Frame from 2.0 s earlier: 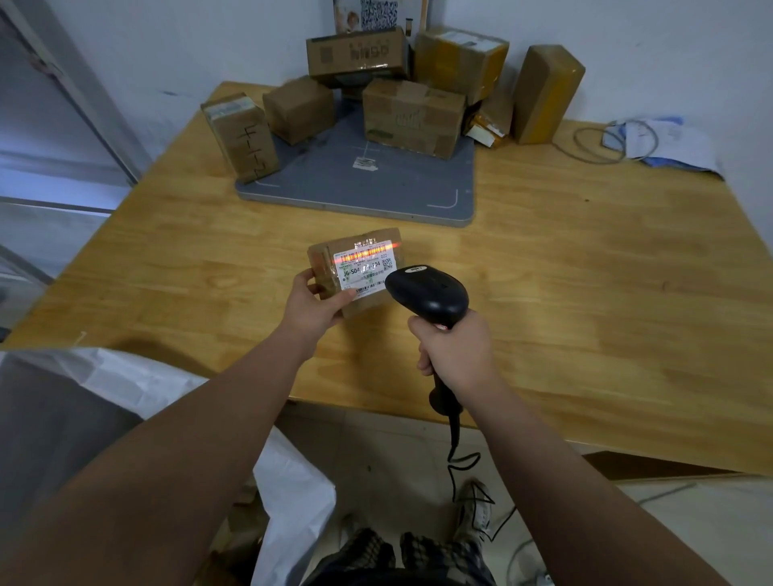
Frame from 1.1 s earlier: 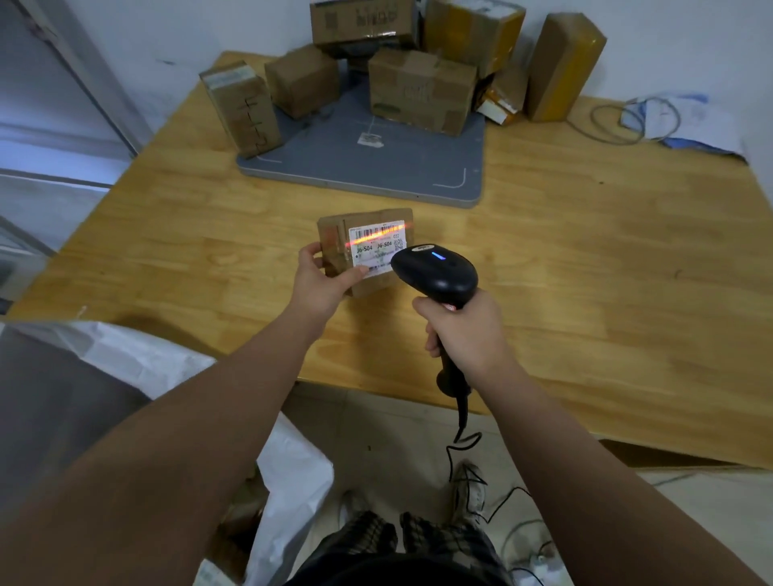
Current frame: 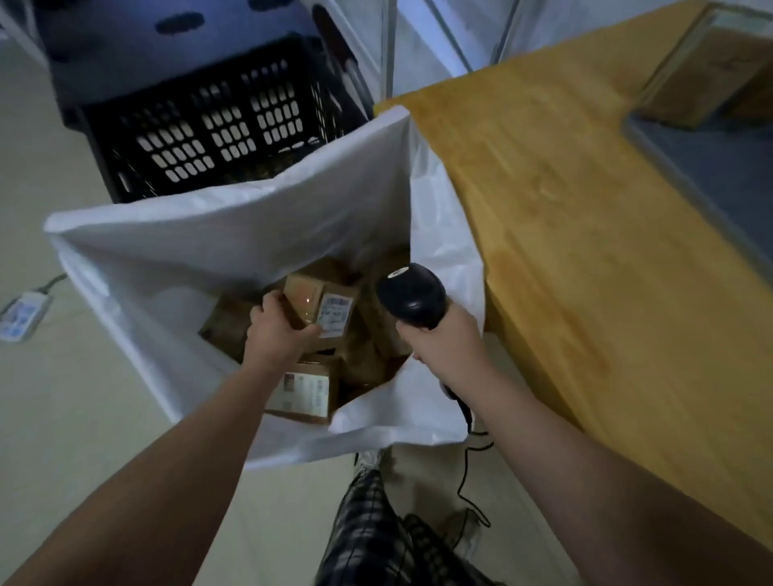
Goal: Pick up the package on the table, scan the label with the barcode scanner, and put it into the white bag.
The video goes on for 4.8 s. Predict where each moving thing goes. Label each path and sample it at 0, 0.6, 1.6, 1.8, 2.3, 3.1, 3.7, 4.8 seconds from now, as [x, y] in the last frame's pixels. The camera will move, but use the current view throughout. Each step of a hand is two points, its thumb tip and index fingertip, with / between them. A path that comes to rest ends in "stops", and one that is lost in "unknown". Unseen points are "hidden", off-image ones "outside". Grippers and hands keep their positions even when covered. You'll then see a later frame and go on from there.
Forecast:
black barcode scanner: [412, 296] [368, 296] [749, 236] outside outside outside outside outside
cardboard box marked 4-15, label 070: [707, 70] [707, 70] [707, 70] [707, 70] [744, 39] outside outside outside
left hand: [321, 322]/[283, 295] [307, 339]/[313, 309] [603, 200]/[609, 173] [734, 176]/[737, 147] outside outside outside outside
right hand: [399, 323]/[411, 324] [358, 315]/[368, 304] [724, 273]/[734, 275] outside outside outside outside outside

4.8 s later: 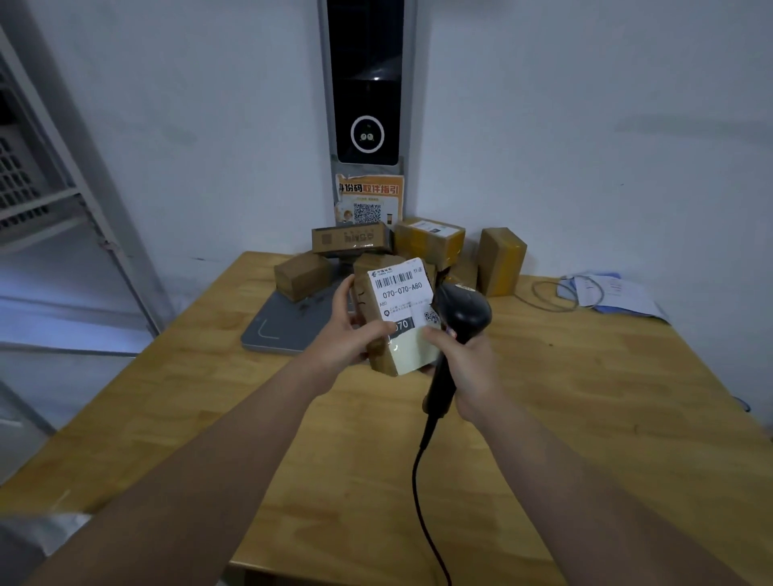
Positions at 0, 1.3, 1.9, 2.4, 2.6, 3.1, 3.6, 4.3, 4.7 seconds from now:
black barcode scanner: [460, 314] [437, 348] [408, 362] [213, 529] outside outside [155, 545] [423, 350] [490, 262]
cardboard box marked 4-15, label 070: [397, 315] [361, 347] [346, 360] outside outside outside outside hidden hidden
left hand: [392, 322]/[358, 273] [365, 357]/[322, 306] [355, 371]/[304, 326] outside outside outside outside [336, 385]/[329, 357] [411, 301]/[405, 282]
right hand: [421, 330]/[429, 315] [417, 363]/[428, 385] [389, 384]/[396, 392] [199, 577]/outside outside outside outside [417, 377]/[424, 378] [487, 281]/[494, 281]

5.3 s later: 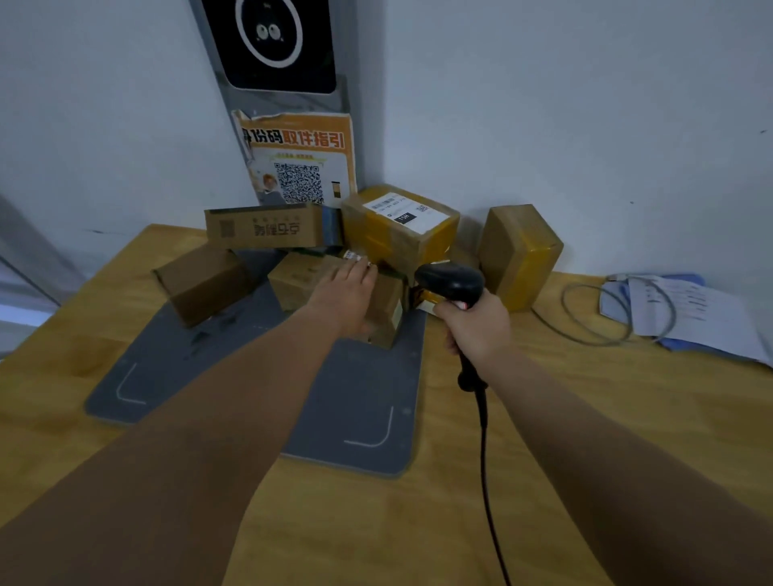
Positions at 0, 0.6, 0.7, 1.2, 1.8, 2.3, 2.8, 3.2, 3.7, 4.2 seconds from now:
black barcode scanner: [452, 285] [464, 338] [458, 352] [423, 365] [457, 472] [390, 551] [345, 557] outside outside outside
P&G cardboard box with green stripe: [338, 297] [344, 373] [345, 377] [354, 373] [357, 401] [356, 427] [300, 436] [279, 445] [270, 445] [260, 466]
left hand: [373, 323]/[372, 258] [377, 448]/[385, 372] [381, 467]/[381, 393] [324, 345]/[302, 341] [366, 478]/[304, 383] outside/[282, 474] [223, 559]/[197, 464] [207, 570]/[171, 472] [199, 571]/[162, 476] outside/[138, 509]
right hand: [440, 307]/[444, 311] [435, 353]/[448, 344] [428, 369]/[444, 359] [402, 402]/[414, 380] [411, 490]/[430, 475] [325, 581]/[333, 517] outside/[329, 567] outside outside outside

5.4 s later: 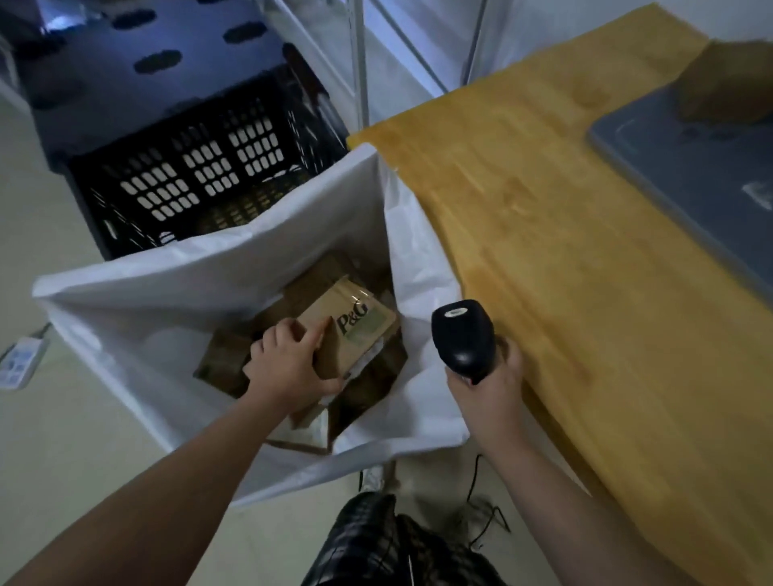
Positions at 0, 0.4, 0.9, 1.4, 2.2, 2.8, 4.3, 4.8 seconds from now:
black barcode scanner: [464, 340] [473, 369] [546, 344] [528, 345] outside outside outside outside
P&G cardboard box with green stripe: [344, 336] [359, 369] [410, 395] [398, 394] [398, 394] hidden hidden hidden
small plain brown cardboard box: [725, 82] [725, 82] [725, 82] [725, 82] [725, 82] [725, 82] [746, 104] [723, 199]
left hand: [348, 376]/[324, 307] [368, 376]/[333, 330] [413, 385]/[403, 370] [399, 346]/[393, 350] outside outside outside/[767, 47] outside/[729, 150]
right hand: [448, 373]/[465, 336] [459, 403]/[464, 404] [519, 388]/[541, 402] [511, 384]/[528, 378] outside outside outside outside

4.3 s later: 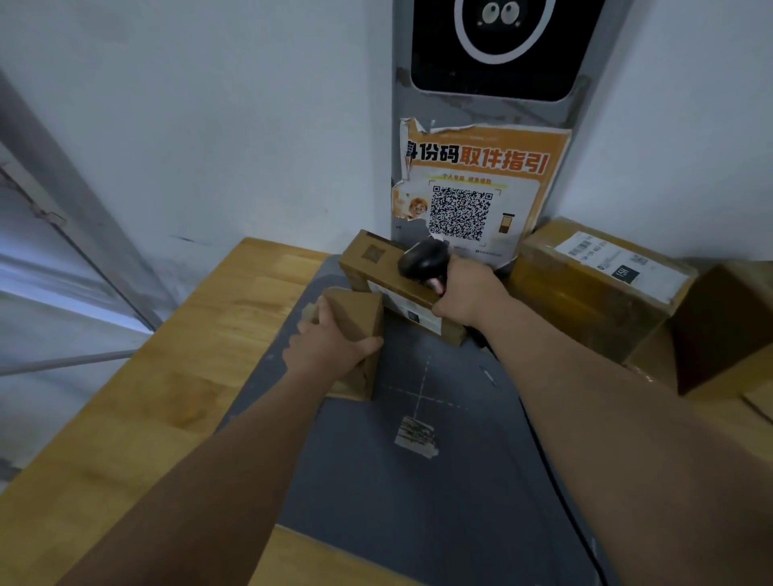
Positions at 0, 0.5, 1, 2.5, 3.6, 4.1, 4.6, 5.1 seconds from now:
black barcode scanner: [425, 262] [517, 487] outside outside hidden hidden hidden hidden
small plain brown cardboard box: [347, 338] [370, 545] outside outside hidden hidden hidden hidden
long printed cardboard box, label 010: [401, 290] [467, 498] outside outside stops
left hand: [379, 337]/[318, 294] [412, 550]/[322, 488] outside outside unknown
right hand: [436, 304]/[445, 280] [526, 577]/[539, 497] outside outside unknown

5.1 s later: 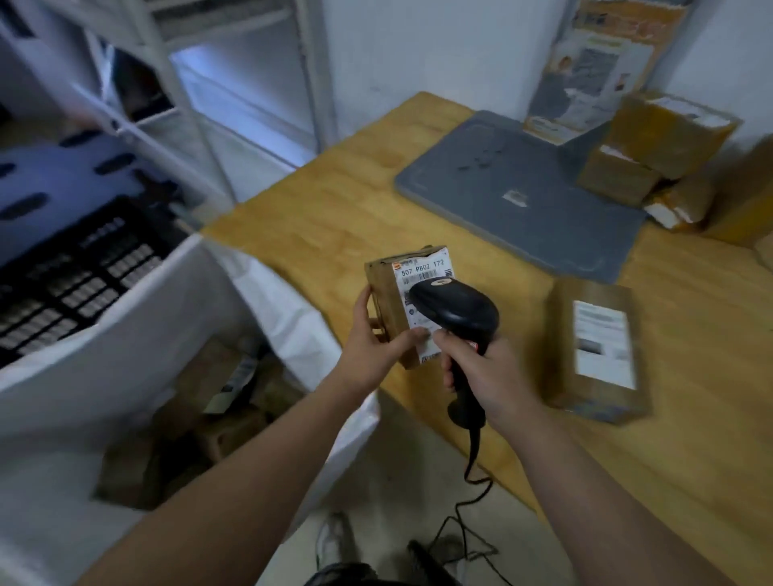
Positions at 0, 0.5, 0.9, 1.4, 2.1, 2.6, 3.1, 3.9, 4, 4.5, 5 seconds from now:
black barcode scanner: [455, 311] [269, 365] [227, 384] [318, 355] [680, 383] [686, 360] [676, 361] [703, 365] [710, 355] [675, 353] [364, 353]
small plain brown cardboard box: [407, 302] [160, 421] [166, 445] [162, 452] stops
long printed cardboard box, label 010: [597, 349] [597, 349] [597, 349] [597, 349] [597, 349] [588, 347] [589, 347] [592, 352] [600, 351] [564, 334] [288, 369]
left hand: [422, 329]/[373, 282] [187, 430]/[126, 412] [185, 453]/[159, 441] [263, 374]/[262, 372] [565, 352]/[553, 324] [602, 384]/[577, 325] [599, 385]/[574, 329] [603, 362]/[559, 335] [601, 354]/[557, 341] [551, 342]/[529, 326] [264, 423]/[243, 386]
right hand: [433, 336]/[439, 356] [254, 393]/[266, 403] [216, 407]/[227, 416] [305, 377]/[314, 386] [642, 393]/[640, 415] [662, 375]/[665, 389] [655, 374]/[655, 386] [677, 380]/[682, 393] [677, 366]/[678, 372] [632, 364]/[633, 349] [345, 386]/[350, 381]

